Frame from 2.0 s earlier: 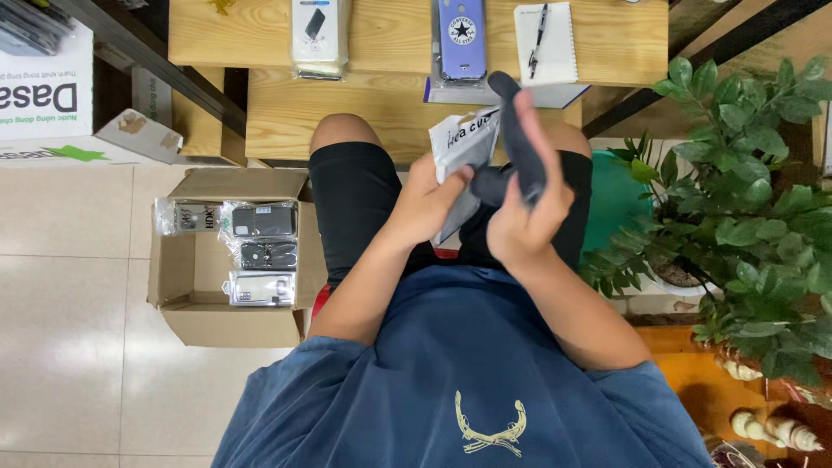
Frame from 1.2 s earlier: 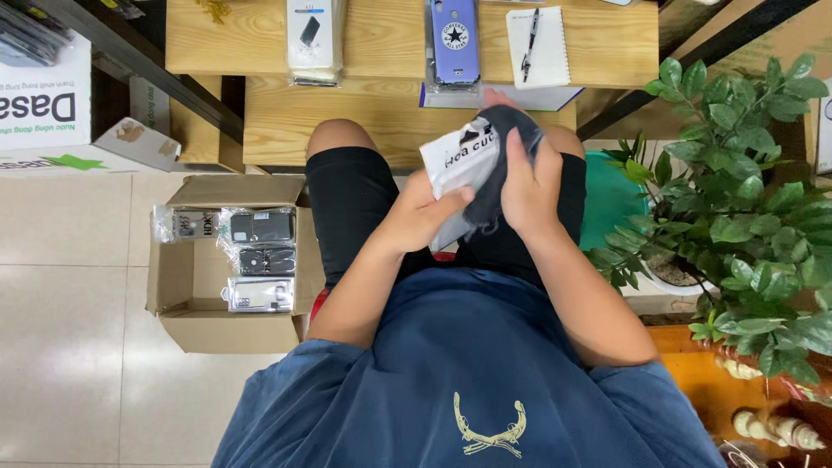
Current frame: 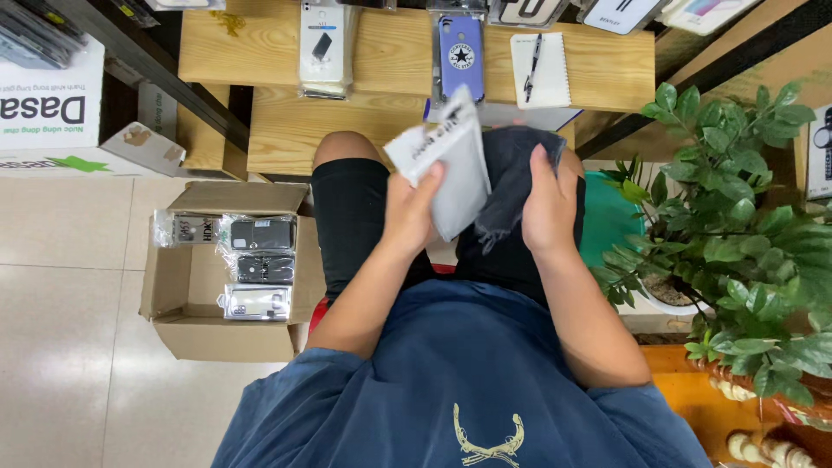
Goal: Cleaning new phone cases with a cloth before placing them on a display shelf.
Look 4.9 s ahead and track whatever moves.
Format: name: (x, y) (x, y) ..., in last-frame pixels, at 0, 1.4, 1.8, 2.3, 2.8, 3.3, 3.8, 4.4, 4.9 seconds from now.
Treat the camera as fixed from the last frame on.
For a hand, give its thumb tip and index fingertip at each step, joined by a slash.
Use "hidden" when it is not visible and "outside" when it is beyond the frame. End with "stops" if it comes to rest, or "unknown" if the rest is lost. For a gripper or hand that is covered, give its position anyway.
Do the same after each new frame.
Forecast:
dark gray cleaning cloth: (511, 175) (466, 200) (472, 234) (477, 221) (476, 221) (478, 211) (482, 184) stops
packaged phone case with girl picture: (447, 166) (472, 146) (426, 118) (469, 45) (473, 34) stops
left hand: (445, 160)/(450, 147) (429, 167)/(464, 155) (415, 143)/(413, 117) (447, 55)/(440, 44) (457, 141)/(451, 119) (393, 182)/(383, 166) (463, 179)/(457, 165) (346, 75)/(320, 75) (323, 80)/(311, 89)
right hand: (520, 143)/(506, 134) (441, 224)/(425, 196) (497, 220)/(487, 201) (493, 199)/(483, 197) (493, 200)/(482, 201) (500, 193)/(484, 197) (518, 168)/(498, 167) (496, 174)/(496, 166) (501, 165)/(503, 165)

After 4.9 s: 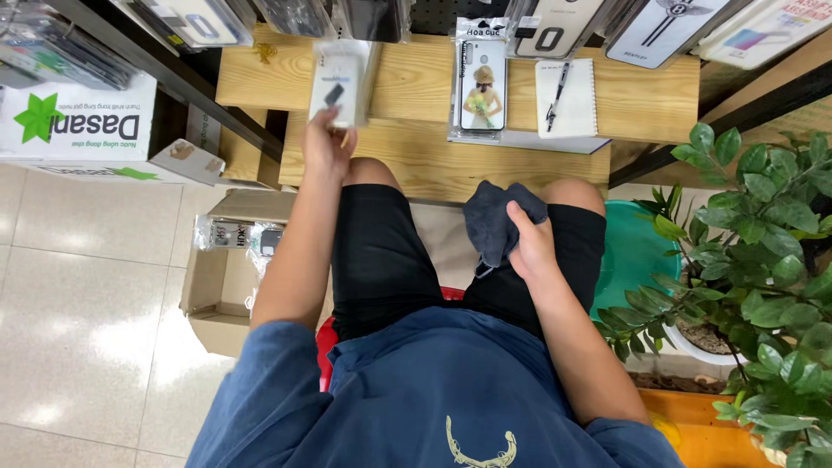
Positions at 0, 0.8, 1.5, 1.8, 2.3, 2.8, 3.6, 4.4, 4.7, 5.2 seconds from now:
dark gray cleaning cloth: (495, 220) (547, 174) (441, 231) (451, 238) (492, 175) (437, 240) (491, 246) (446, 233) (466, 222) (463, 232)
clear phone case in plastic sleeve: (338, 86) (493, 181) (446, 158) (461, 153) (477, 224) (446, 152) (471, 205) (424, 229) (443, 229) (427, 242)
left hand: (339, 109)/(329, 117) (481, 235)/(472, 180) (384, 174)/(423, 159) (418, 200)/(430, 157) (457, 233)/(474, 179) (380, 195)/(421, 153) (461, 242)/(467, 200) (456, 237)/(471, 219) (456, 240)/(462, 235) (457, 242)/(465, 232)
right hand: (511, 200)/(514, 200) (539, 204)/(546, 167) (420, 283)/(416, 250) (428, 278)/(426, 245) (467, 215)/(483, 156) (412, 280)/(403, 246) (497, 252)/(503, 216) (441, 241)/(437, 213) (452, 226)/(444, 192) (439, 242)/(428, 209)

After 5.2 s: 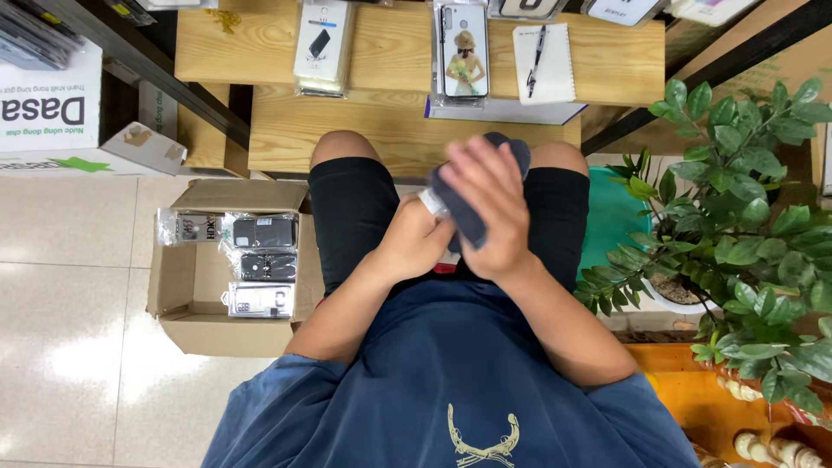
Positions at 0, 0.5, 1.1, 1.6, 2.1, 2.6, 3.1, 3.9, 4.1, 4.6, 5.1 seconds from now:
dark gray cleaning cloth: (477, 186) (501, 148) (466, 211) (462, 192) (524, 161) (525, 161) (512, 200) (505, 156) (482, 209) (487, 195) (467, 238)
clear phone case in plastic sleeve: (435, 203) (434, 174) (408, 167) (409, 166) (420, 175) (419, 171) (417, 175) (454, 217) (433, 192) (437, 194) (408, 172)
left hand: (467, 200)/(474, 190) (445, 166)/(448, 161) (409, 154)/(408, 135) (415, 151)/(411, 144) (442, 183)/(427, 160) (440, 180)/(431, 163) (447, 184)/(447, 172) (471, 193)/(461, 190) (446, 174)/(439, 163) (442, 174)/(433, 149) (406, 147)/(389, 112)
right hand: (453, 198)/(441, 164) (503, 143)/(515, 126) (457, 203)/(463, 172) (457, 188)/(465, 153) (519, 152)/(516, 147) (515, 156)/(509, 158) (500, 178)/(499, 174) (504, 192)/(512, 143) (472, 218)/(481, 171) (473, 208)/(481, 159) (462, 226)/(466, 191)

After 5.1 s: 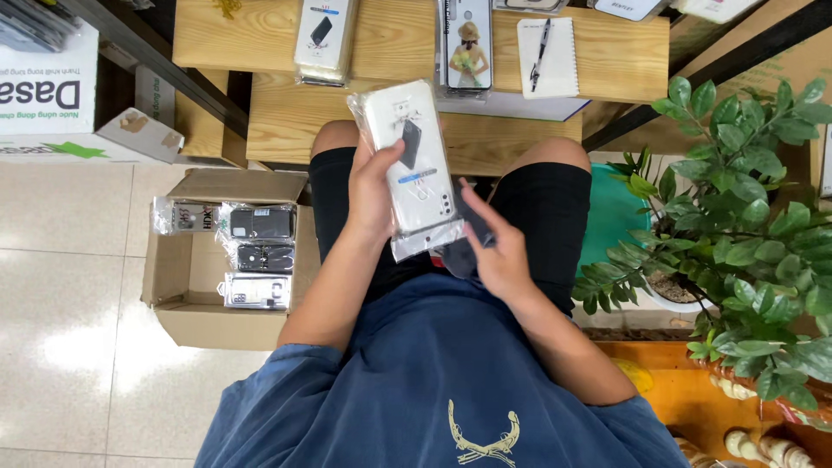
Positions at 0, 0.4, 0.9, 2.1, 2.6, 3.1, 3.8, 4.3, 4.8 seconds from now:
dark gray cleaning cloth: (468, 234) (503, 150) (456, 178) (520, 193) (463, 198) (501, 161) (458, 197) (501, 151) (481, 179)
clear phone case in plastic sleeve: (411, 166) (457, 195) (429, 190) (466, 185) (494, 147) (491, 153) (484, 136) (472, 218) (448, 189)
left hand: (410, 142)/(393, 106) (445, 170)/(453, 141) (401, 145)/(455, 139) (450, 162)/(450, 136) (406, 152)/(456, 155) (426, 193)/(470, 175) (394, 198)/(450, 152) (440, 208)/(478, 157) (468, 209)/(487, 195)
right hand: (464, 222)/(468, 187) (544, 186)/(521, 153) (411, 245)/(423, 173) (554, 194)/(525, 173) (452, 252)/(440, 188) (468, 205)/(472, 144) (446, 253)/(436, 184) (498, 189)/(503, 134) (487, 216)/(477, 160)

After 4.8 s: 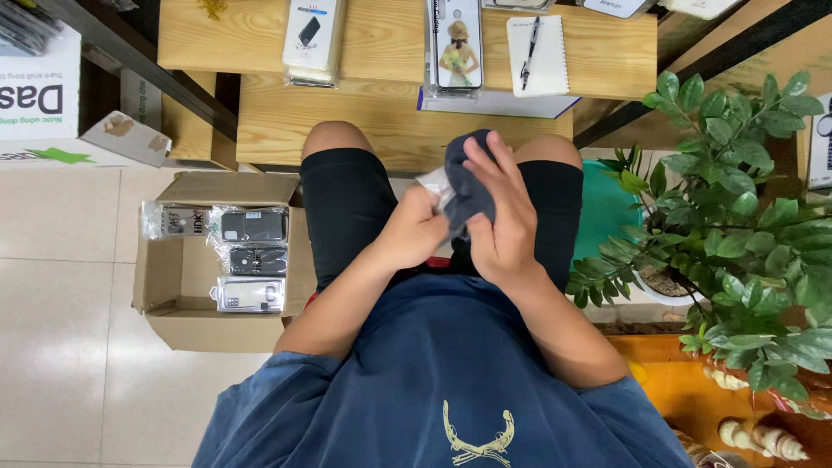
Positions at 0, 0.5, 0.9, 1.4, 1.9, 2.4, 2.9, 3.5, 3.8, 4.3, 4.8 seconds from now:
dark gray cleaning cloth: (468, 179) (468, 199) (500, 181) (473, 201) (480, 201) (491, 203) (494, 198) (505, 203) (500, 207) (500, 187) (485, 182)
clear phone case in plastic sleeve: (437, 189) (440, 214) (473, 200) (393, 200) (413, 193) (430, 198) (423, 173) (444, 25) (444, 38) (453, 38) (453, 38)
left hand: (456, 208)/(476, 194) (446, 224)/(472, 215) (457, 217)/(487, 179) (368, 167)/(393, 113) (378, 156)/(423, 151) (391, 157)/(452, 137) (388, 144)/(412, 134) outside (426, 7)/outside (491, 174)/(482, 167) (464, 143)/(461, 123)
right hand: (474, 216)/(464, 160) (486, 210)/(452, 172) (527, 158)/(503, 155) (504, 171)/(486, 177) (503, 167)/(490, 171) (506, 168)/(496, 174) (524, 170)/(505, 168) (540, 183)/(522, 172) (537, 186)/(517, 177) (524, 187)/(514, 178) (574, 177)/(530, 155)

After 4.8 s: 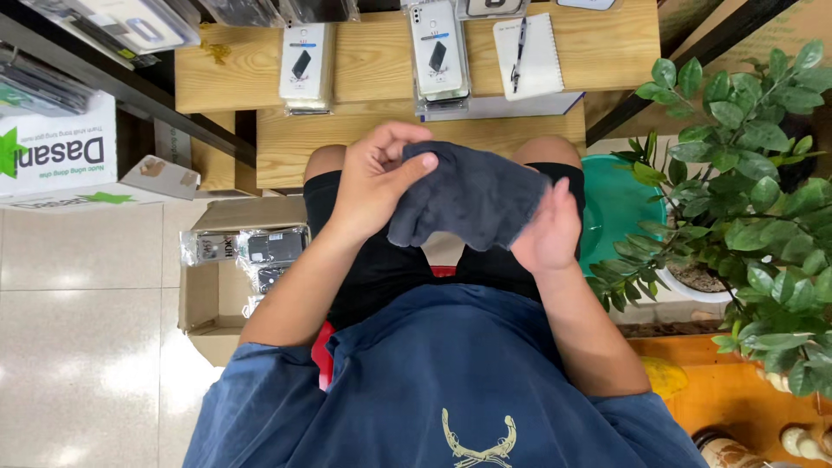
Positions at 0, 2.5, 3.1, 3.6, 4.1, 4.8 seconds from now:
dark gray cleaning cloth: (465, 195) hidden outside (450, 78) (457, 195) (430, 192)

